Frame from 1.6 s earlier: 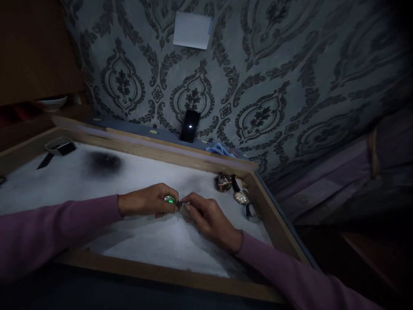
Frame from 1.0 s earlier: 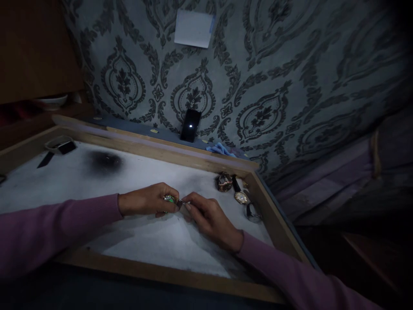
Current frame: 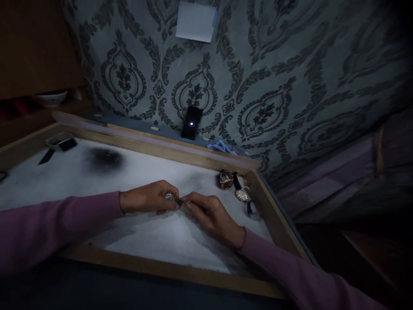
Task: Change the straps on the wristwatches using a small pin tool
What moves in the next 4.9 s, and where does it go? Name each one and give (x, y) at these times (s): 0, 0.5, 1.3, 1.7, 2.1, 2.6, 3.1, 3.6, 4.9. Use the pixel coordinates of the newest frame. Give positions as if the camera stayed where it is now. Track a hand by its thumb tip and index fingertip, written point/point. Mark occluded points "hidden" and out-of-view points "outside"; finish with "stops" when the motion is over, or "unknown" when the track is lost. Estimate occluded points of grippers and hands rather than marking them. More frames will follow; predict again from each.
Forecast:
right hand: (186, 204)/(179, 207) (188, 202)/(179, 200) (188, 202)/(178, 201) (187, 203)/(177, 204) (186, 205)/(176, 206) (185, 207)/(176, 211) (183, 208)/(178, 215) (184, 209)/(178, 212) (185, 205)/(177, 206)

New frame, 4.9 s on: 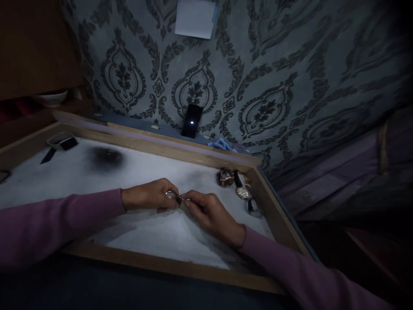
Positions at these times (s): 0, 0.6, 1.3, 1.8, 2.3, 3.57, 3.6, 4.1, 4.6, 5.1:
small metal pin tool: (185, 200) (188, 193) (186, 195) (186, 194) (187, 193) (191, 190) stops
left hand: (180, 208)/(176, 210) (178, 211)/(176, 210) (174, 209)/(168, 209) (175, 207)/(168, 207) (173, 207)/(166, 206) (176, 202)/(172, 205) (177, 202)/(172, 206) (183, 200)/(170, 202) (180, 202)/(171, 203) (177, 201)/(171, 204)
right hand: (185, 202)/(177, 204) (188, 196)/(179, 191) (190, 198)/(179, 194) (190, 198)/(179, 194) (189, 197)/(178, 193) (193, 193)/(182, 189) stops

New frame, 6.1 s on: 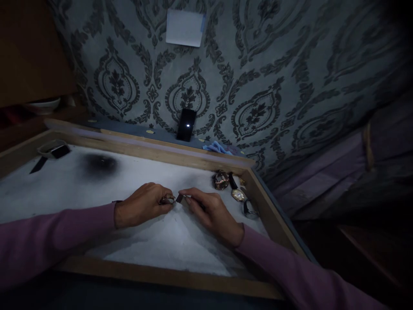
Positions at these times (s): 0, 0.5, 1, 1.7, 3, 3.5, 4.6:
small metal pin tool: (187, 196) (186, 197) (185, 199) hidden (180, 207) stops
left hand: (167, 205)/(161, 209) (167, 206)/(161, 210) (167, 207)/(160, 210) (170, 210)/(164, 213) (179, 218)/(171, 220) stops
right hand: (188, 199)/(177, 196) (188, 200)/(176, 196) (186, 202)/(175, 197) (186, 206)/(174, 200) (184, 209)/(174, 202) (184, 208)/(176, 209) (183, 209)/(173, 211)

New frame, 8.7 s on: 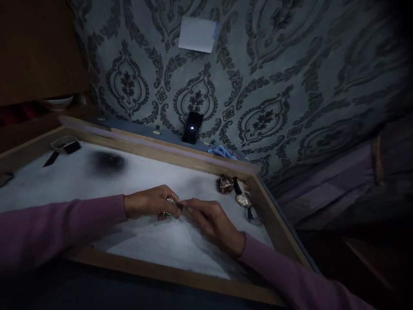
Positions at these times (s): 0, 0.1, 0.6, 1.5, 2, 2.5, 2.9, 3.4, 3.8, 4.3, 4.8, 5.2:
right hand: (189, 208)/(177, 208) (189, 208)/(176, 208) (188, 210)/(175, 210) (188, 214)/(178, 219) (188, 214)/(180, 219) (188, 215)/(176, 212) (189, 212)/(176, 208) (189, 207)/(181, 207) (190, 205)/(183, 206) (191, 205)/(184, 208) stops

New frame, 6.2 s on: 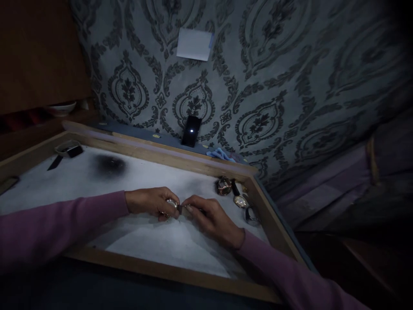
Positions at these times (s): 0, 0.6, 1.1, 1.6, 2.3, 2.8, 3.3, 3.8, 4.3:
rose-gold wristwatch with brown strap: (172, 204) (173, 207) (163, 209) (163, 197) (179, 199) (180, 187) (175, 189) (172, 189) (175, 196)
small metal pin tool: (185, 207) (193, 195) hidden hidden hidden hidden hidden hidden (186, 187)
left hand: (182, 218)/(177, 218) (167, 219)/(171, 210) (153, 210)/(161, 205) (155, 190)/(164, 189) (184, 166)/(193, 168) (185, 168)/(183, 188) (187, 191)/(183, 195) (186, 194)/(178, 198) (184, 204)/(172, 209)
right hand: (188, 207)/(181, 209) (194, 197)/(189, 198) (202, 192)/(190, 188) (168, 198)/(162, 195) (176, 186)/(183, 189) (185, 176)/(189, 185) (182, 179)/(184, 187) (190, 193)/(188, 198) (187, 186)/(184, 192)

